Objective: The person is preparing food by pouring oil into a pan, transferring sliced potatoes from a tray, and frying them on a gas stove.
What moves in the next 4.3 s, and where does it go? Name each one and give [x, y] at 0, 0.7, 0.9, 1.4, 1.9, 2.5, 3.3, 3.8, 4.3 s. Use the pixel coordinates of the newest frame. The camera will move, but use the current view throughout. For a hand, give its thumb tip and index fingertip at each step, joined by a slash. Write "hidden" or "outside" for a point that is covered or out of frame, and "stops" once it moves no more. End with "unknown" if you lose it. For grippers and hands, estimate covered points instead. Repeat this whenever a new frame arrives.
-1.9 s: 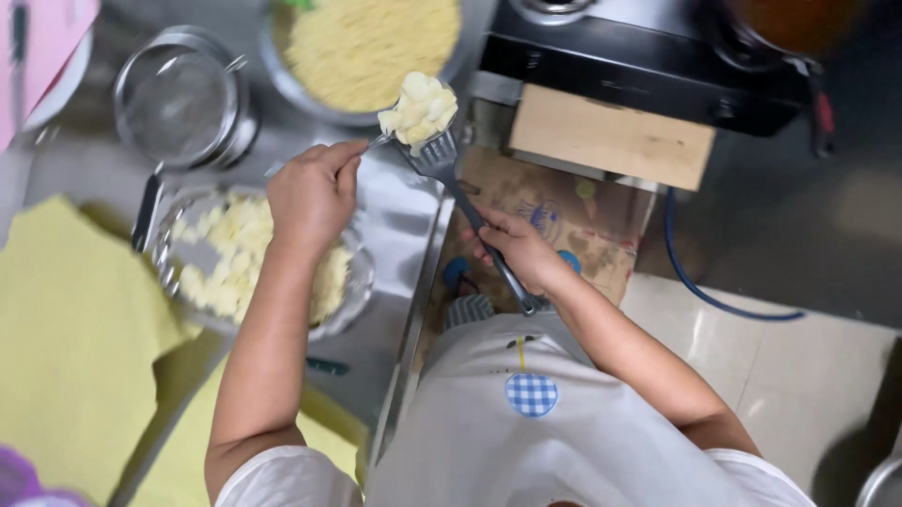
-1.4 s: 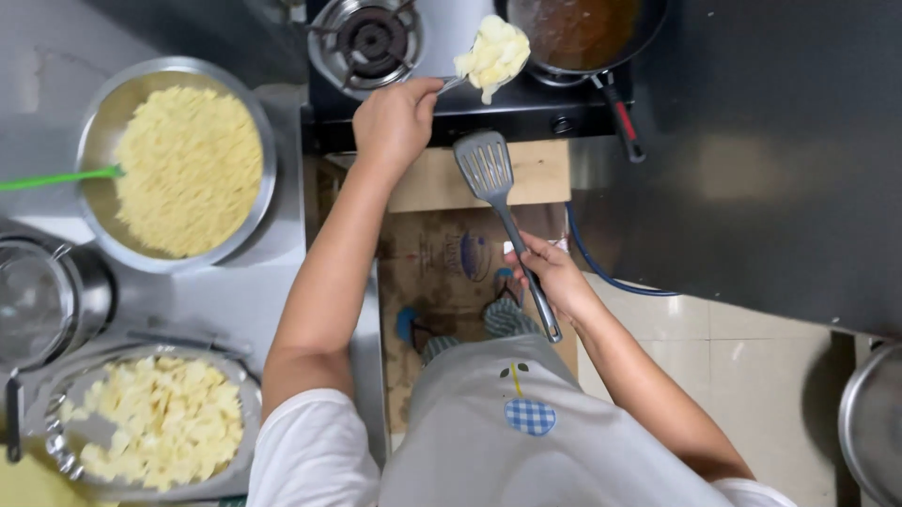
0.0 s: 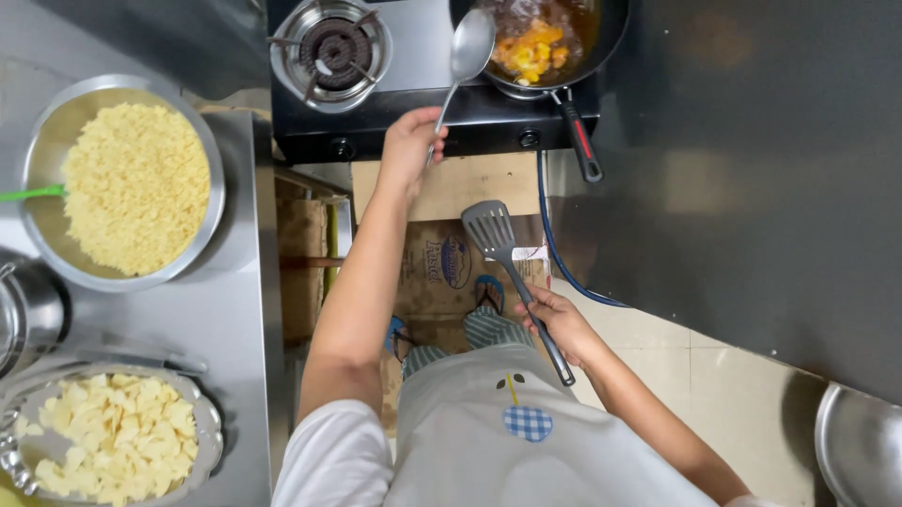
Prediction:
metal spoon: [458, 77] [32, 488] [50, 505] [77, 447] [90, 462] [114, 453] [70, 482] [109, 404] [323, 184]
black slotted spatula: [510, 270] [313, 342] [279, 374] [213, 377] [174, 384] [180, 376] [185, 397] [224, 371] [410, 265]
spoonful of potato slices: hidden hidden hidden hidden hidden hidden [47, 455] [102, 376] [352, 157]
left hand: [435, 134]/[438, 117] outside outside [74, 477]/[74, 461] [78, 492]/[93, 470] [113, 476]/[113, 463] outside/[73, 496] [96, 436]/[101, 420] [298, 205]/[308, 194]
right hand: [530, 306]/[520, 289] [354, 366]/[341, 345] [321, 392]/[308, 371] [266, 402]/[253, 377] [250, 385]/[206, 377] [239, 392]/[220, 373] [222, 411]/[215, 389] [260, 390]/[253, 366] [433, 304]/[426, 277]

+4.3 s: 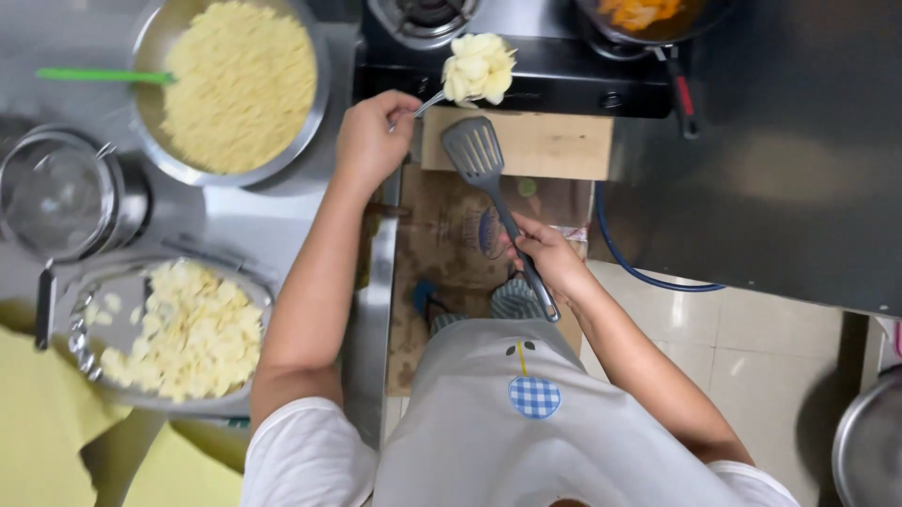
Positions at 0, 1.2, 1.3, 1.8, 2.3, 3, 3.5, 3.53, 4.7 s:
metal spoon: [435, 99] outside outside outside [453, 153] [136, 400] [132, 425] [132, 426] [148, 420]
black slotted spatula: [496, 200] [597, 242] [593, 240] [584, 244] [507, 158] [150, 364] [149, 399] [148, 400] [170, 388]
spoonful of potato slices: [478, 69] [619, 1] [619, 1] [619, 1] [619, 1] hidden hidden hidden hidden
single potato slice: hidden hidden hidden hidden hidden hidden [200, 257] [200, 257] [191, 294]
left hand: [408, 116]/[418, 107] [562, 12]/outside [563, 11]/outside [546, 33]/[568, 4] [459, 204]/[456, 192] [217, 395]/[212, 396] [210, 415]/[211, 420] [211, 415]/[211, 421] [231, 412]/[227, 418]
right hand: [516, 240]/[508, 215] [610, 277]/[599, 259] [606, 274]/[596, 255] [599, 279]/[588, 260] [504, 228]/[503, 201] [282, 326]/[282, 295] [286, 318]/[283, 302] [283, 313]/[280, 300] [197, 294]/[181, 290]

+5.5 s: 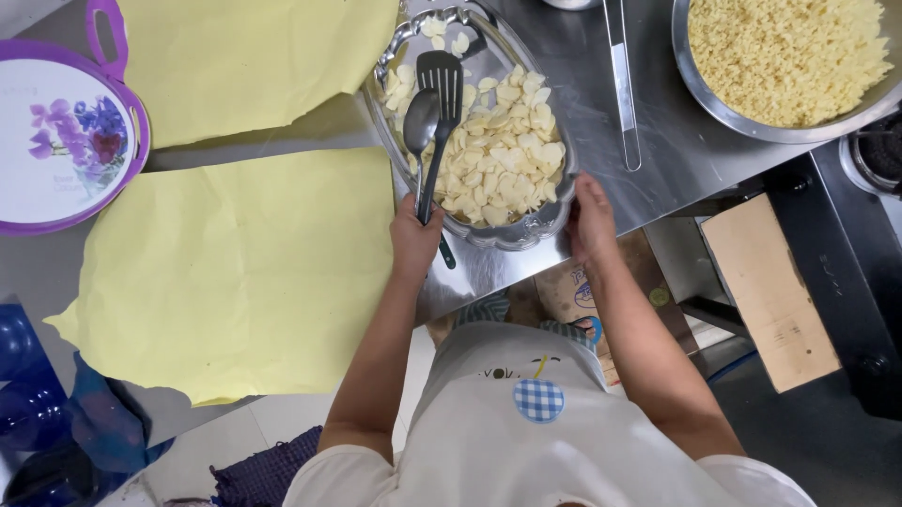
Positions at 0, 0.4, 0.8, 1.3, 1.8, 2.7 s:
metal spoon: [419, 138] [443, 161] [457, 171] [483, 141] [360, 169] [258, 196]
black slotted spatula: [441, 134] [466, 155] [477, 153] [491, 135] [390, 182] [304, 206]
oval silver tray of potato slices: [471, 127] [496, 141] [562, 173] [690, 234] [679, 234] [679, 245]
left hand: [439, 209]/[431, 209] [468, 236]/[460, 238] [478, 234]/[469, 242] [463, 197]/[467, 191] [361, 222]/[363, 212] [314, 255]/[297, 242]
right hand: [577, 175]/[571, 165] [601, 194]/[612, 181] [668, 266]/[680, 242] [761, 379]/[770, 348] [753, 381]/[754, 346] [756, 369]/[774, 346]

